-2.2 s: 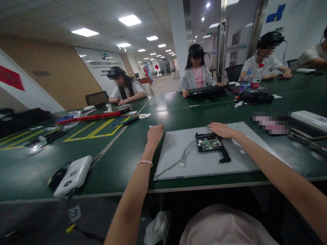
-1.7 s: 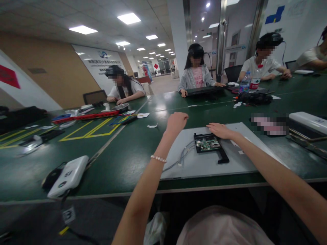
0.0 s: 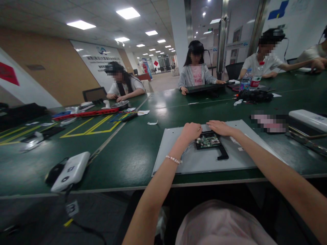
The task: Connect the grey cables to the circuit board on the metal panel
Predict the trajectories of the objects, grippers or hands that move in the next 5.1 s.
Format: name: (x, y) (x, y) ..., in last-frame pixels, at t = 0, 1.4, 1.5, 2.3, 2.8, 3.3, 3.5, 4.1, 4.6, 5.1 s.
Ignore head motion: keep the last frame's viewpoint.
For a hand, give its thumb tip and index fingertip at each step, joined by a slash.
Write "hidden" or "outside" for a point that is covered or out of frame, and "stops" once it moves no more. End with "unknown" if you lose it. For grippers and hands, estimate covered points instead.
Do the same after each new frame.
white tape strip: (152, 123) (152, 123) (152, 123) (177, 125) (203, 127) (198, 124) (194, 116) (185, 142) (185, 146) (185, 147)
left hand: (201, 128)/(199, 130) (166, 126)/(162, 123) (166, 126)/(162, 124) (173, 116)/(174, 118) (196, 124)/(197, 127) (198, 120)/(196, 126) (193, 114)/(192, 120) (188, 139)/(188, 141) (185, 148)/(188, 146) (185, 149)/(187, 148)
right hand: (209, 126)/(207, 123) (209, 126)/(207, 123) (210, 126)/(207, 123) (209, 126)/(206, 123) (200, 130)/(196, 124) (201, 127)/(196, 121) (200, 124)/(194, 115) (192, 148)/(186, 150) (193, 151)/(190, 153) (191, 150)/(190, 154)

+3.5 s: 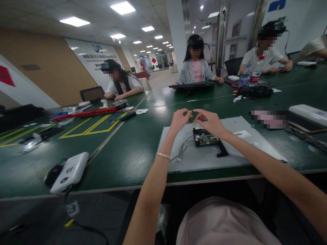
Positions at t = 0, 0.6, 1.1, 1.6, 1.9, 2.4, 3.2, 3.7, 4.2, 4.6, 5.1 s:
grey metal panel: (209, 146) (209, 146) (209, 146) (209, 146) (209, 146) (209, 146) (209, 146) (209, 146) (209, 146) (209, 147) (203, 144)
white tape strip: (192, 114) (182, 142) (183, 145) (183, 146) (182, 147) (183, 146) (187, 148) (182, 145) stops
left hand: (191, 112)/(191, 118) (186, 137)/(187, 139) (184, 146)/(187, 145) (184, 147)/(186, 146) (184, 148)/(187, 146) (184, 148)/(185, 146) (187, 149)/(185, 144) (192, 132)/(187, 137) (170, 131)/(167, 130) (171, 135)/(170, 138) (172, 138)/(170, 138)
right hand: (198, 122)/(192, 113) (191, 146)/(185, 148) (192, 149)/(189, 151) (190, 149)/(189, 152) (190, 149)/(189, 152) (193, 151)/(193, 154) (218, 121)/(217, 117) (220, 121)/(224, 119) (227, 121)/(231, 118) (227, 121)/(229, 118) (220, 122)/(223, 119)

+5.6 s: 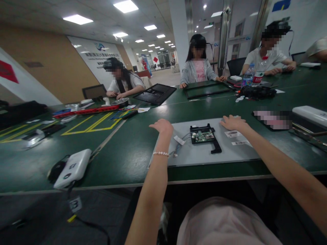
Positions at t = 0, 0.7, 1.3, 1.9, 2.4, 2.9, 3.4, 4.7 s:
grey metal panel: (203, 143) (201, 143) (199, 142) (193, 142) (188, 143) (185, 143) (181, 144) (173, 145)
circuit board in black bracket: (202, 135) (202, 136) (198, 135) (192, 135) (183, 138) stops
left hand: (182, 129)/(176, 128) (209, 125)/(202, 119) unknown

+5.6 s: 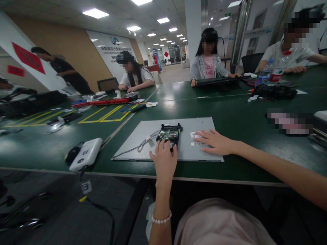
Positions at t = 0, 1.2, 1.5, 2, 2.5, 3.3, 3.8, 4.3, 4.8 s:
circuit board in black bracket: (169, 135) (158, 128) stops
white tape strip: (149, 140) (149, 140) (136, 134) (149, 123) (157, 115) stops
white tape strip: hidden hidden hidden hidden (166, 122) hidden hidden (152, 118) (154, 119)
left hand: (174, 147)/(171, 142) (165, 139)/(166, 131) (153, 134)/(154, 130) (137, 128)/(139, 128) (156, 118)/(157, 118) (154, 122)/(156, 122) (152, 123)/(155, 122) (149, 120)/(152, 118) (148, 123)/(148, 118)

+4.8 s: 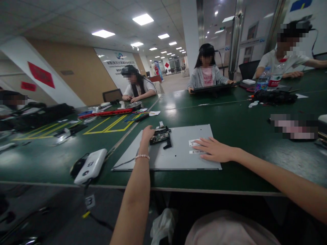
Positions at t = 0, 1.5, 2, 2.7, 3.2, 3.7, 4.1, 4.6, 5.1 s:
grey metal panel: (171, 148) (189, 150) (194, 150) (207, 149) (211, 148) (214, 149) (216, 151) stops
left hand: (152, 131)/(152, 127) (152, 132)/(150, 133) (155, 131)/(154, 131) (160, 131)/(161, 131) (165, 130)/(165, 130) (167, 130)/(167, 131) (167, 130)/(167, 131) (167, 130)/(168, 131) (170, 132)/(174, 129)
right hand: (202, 158)/(193, 147) (221, 127)/(220, 117) (231, 118)/(232, 115) (231, 126)/(233, 117) (231, 131)/(231, 125) unknown

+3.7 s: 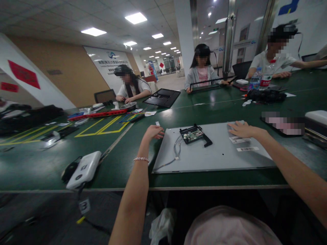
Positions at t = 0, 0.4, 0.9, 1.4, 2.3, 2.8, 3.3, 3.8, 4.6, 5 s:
circuit board in black bracket: (192, 135) (192, 135) (192, 135) (192, 135) (192, 135) (192, 135) (196, 137) (198, 138) (205, 142) (205, 141)
left hand: (164, 131)/(164, 131) (164, 131)/(164, 131) (164, 130)/(165, 131) (167, 132)/(171, 129) (168, 131)/(170, 133) (175, 127)/(175, 123) (181, 131)/(183, 131) (186, 134)/(188, 130) (191, 141)/(197, 133) (192, 142)/(197, 132)

